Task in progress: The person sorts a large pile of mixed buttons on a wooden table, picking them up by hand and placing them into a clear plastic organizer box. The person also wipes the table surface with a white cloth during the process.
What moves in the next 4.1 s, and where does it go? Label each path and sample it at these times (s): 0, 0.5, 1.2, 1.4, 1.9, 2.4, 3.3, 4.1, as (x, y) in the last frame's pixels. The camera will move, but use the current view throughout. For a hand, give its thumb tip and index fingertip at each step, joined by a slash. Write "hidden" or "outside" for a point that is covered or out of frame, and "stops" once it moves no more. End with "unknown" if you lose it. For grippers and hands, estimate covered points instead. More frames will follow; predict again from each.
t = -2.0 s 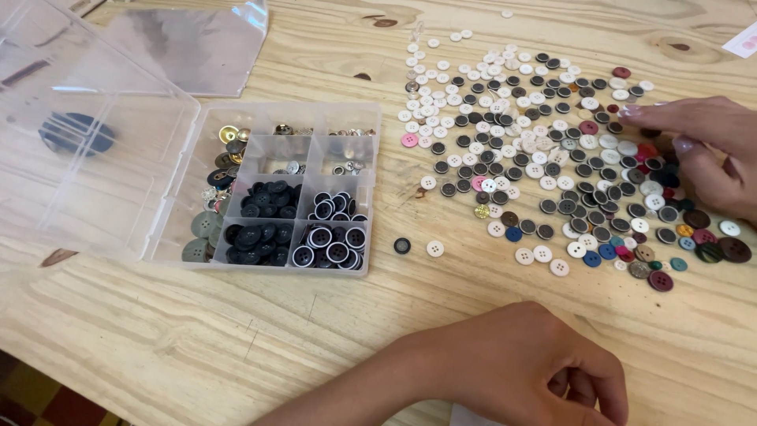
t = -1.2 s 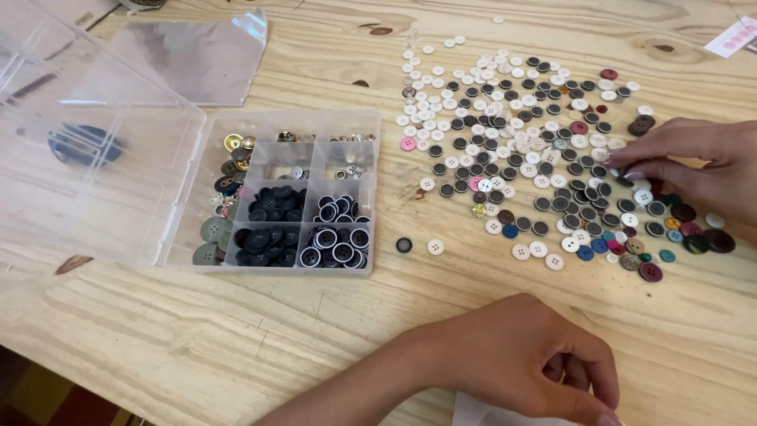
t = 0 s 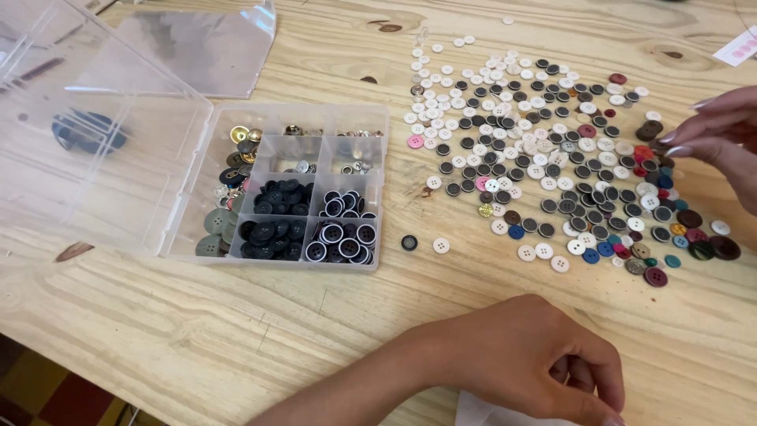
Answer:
brown four-hole button: hidden (565, 225) (462, 229) stops
brown four-hole button: hidden hidden hidden hidden hidden (514, 88) (453, 215) (453, 215)
left hand: (608, 421)/(611, 417) (612, 424)/(609, 422) (611, 415)/(612, 418) (610, 414)/(627, 423) (595, 410)/(606, 420) (593, 406)/(613, 406) (590, 412)/(603, 414) (598, 406)/(597, 408)
right hand: (675, 145)/(701, 107) (595, 224)/(582, 179) (549, 189)/(516, 149) (643, 104)/(633, 43) (554, 87)/(556, 80) (517, 95)/(523, 75) (582, 55)/(589, 41) (544, 156)/(540, 152)

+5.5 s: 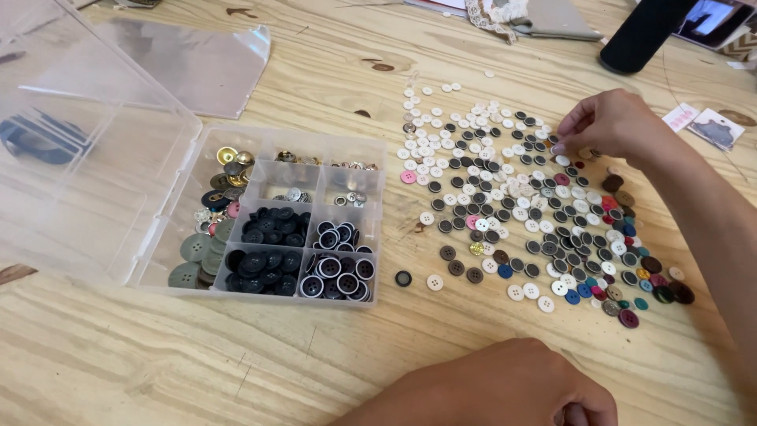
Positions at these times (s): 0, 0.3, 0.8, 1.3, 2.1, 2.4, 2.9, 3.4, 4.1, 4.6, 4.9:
brown four-hole button: (556, 143) (518, 209) (480, 288) stops
right hand: (555, 152)/(562, 141) (527, 211)/(539, 197) (495, 280)/(499, 261) (590, 115)/(569, 103) (605, 96)/(563, 114) (639, 85)/(603, 132) (678, 91)/(650, 149) (624, 112)/(633, 150) (592, 172)/(604, 159) (613, 198)/(604, 169) (627, 214)/(617, 199)

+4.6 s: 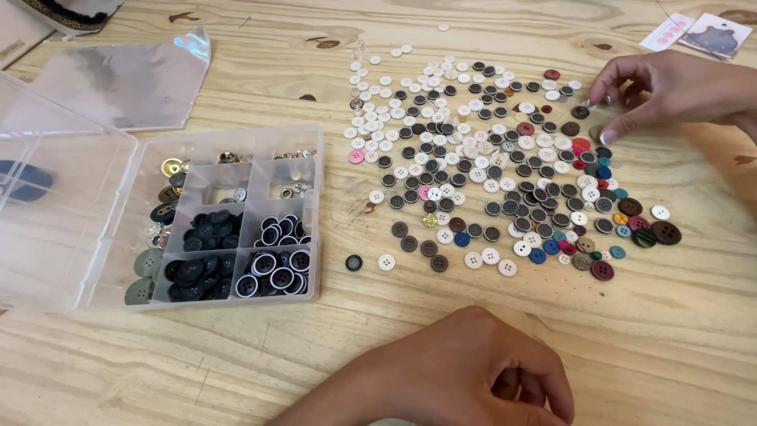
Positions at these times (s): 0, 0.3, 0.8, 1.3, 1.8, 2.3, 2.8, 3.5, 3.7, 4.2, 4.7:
small dark button: hidden hidden (608, 153) (628, 157) (601, 158) hidden hidden hidden hidden hidden hidden
left hand: (558, 425)/(561, 423) outside outside outside outside outside outside outside outside outside outside
right hand: (605, 140)/(594, 109) (622, 156)/(609, 141) (613, 160)/(608, 152) (642, 153)/(647, 149) (609, 160)/(606, 143) (592, 173)/(589, 163) (586, 173)/(587, 170) (623, 135)/(613, 138) (629, 168)/(622, 167) (665, 209)/(643, 210) (619, 194)/(603, 189)

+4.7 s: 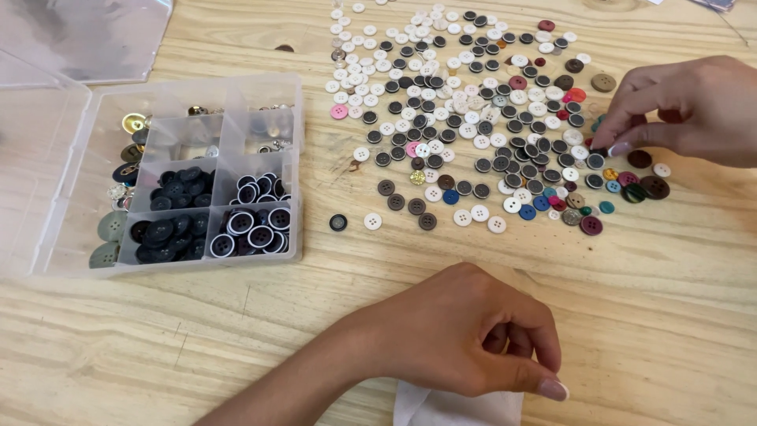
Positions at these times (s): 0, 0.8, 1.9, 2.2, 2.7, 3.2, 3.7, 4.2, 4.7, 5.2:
right hand: (613, 150)/(597, 146) (607, 147)/(594, 138) (642, 151)/(593, 148) (606, 157)/(547, 153) (612, 165)/(557, 146) (618, 161)/(546, 162) (629, 157)/(544, 161) (621, 156)/(532, 167) (587, 151)/(533, 139) (588, 144)/(532, 149)

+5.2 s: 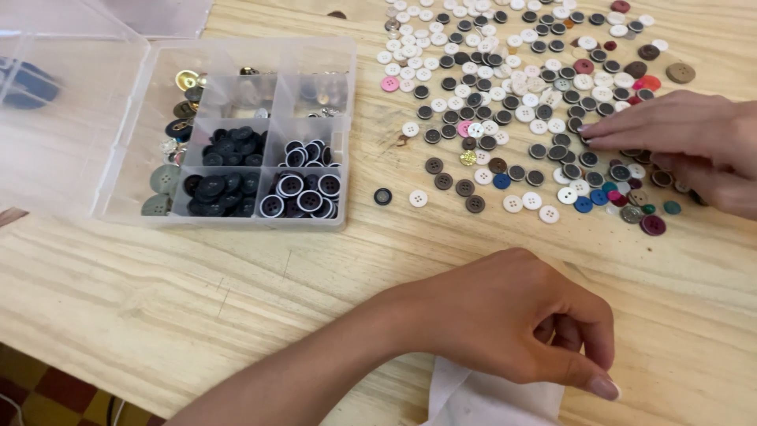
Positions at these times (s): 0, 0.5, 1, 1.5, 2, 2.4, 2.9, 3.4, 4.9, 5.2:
white cloth: (494, 398) (494, 398) (498, 421) (497, 398) outside (499, 359) (536, 319) (561, 345) (541, 321) (541, 324)
brown four-hole button: (475, 204) (475, 204) (473, 203) (479, 213) (472, 216) (534, 185) (576, 260) (566, 277) hidden hidden
left hand: (608, 394)/(592, 379) (601, 398)/(581, 382) (552, 397)/(552, 385) (540, 392)/(581, 379) outside/(509, 382) (502, 274)/(500, 263) (534, 232)/(531, 233) (514, 297)/(557, 265) (527, 257)/(543, 254) (532, 258)/(542, 254)
right hand: (657, 143)/(593, 143) (564, 197)/(531, 178) (496, 222)/(474, 204) (504, 225)/(480, 213) (499, 244)/(478, 217) (551, 197)/(541, 185) (598, 241)/(580, 265) (585, 285)/(576, 287) (554, 259)/(557, 257) (556, 257)/(554, 243)

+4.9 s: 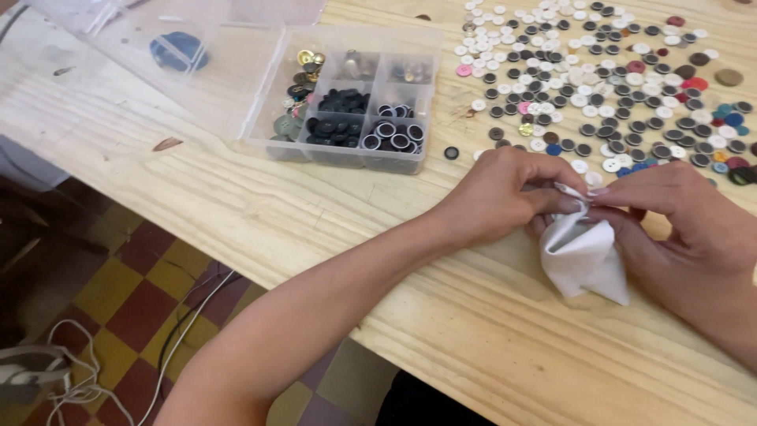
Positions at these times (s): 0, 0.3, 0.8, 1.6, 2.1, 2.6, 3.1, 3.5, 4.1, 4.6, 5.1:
white cloth: (583, 251) (583, 252) (586, 258) (586, 252) (573, 250) (578, 259) (591, 255) (562, 263) (549, 266) (553, 265) (506, 285)
brown four-hole button: hidden hidden hidden hidden hidden hidden hidden hidden hidden (626, 173) (605, 254)
left hand: (575, 204)/(590, 202) (580, 203)/(589, 202) (578, 207)/(586, 199) (574, 192)/(587, 189) (577, 195)/(583, 192) (593, 198)/(585, 200) (577, 190)/(597, 187) (592, 202)/(590, 193) (587, 208)/(593, 172) (595, 205)/(573, 202) (541, 273)/(579, 240)
right hand: (600, 204)/(602, 196) (601, 212)/(600, 196) (599, 218)/(592, 199) (609, 203)/(598, 188) (612, 194)/(601, 186) (605, 192)/(593, 186) (601, 196)/(612, 181) (599, 193)/(605, 190) (593, 204)/(599, 191) (644, 171)/(653, 152) (613, 264)/(615, 240)

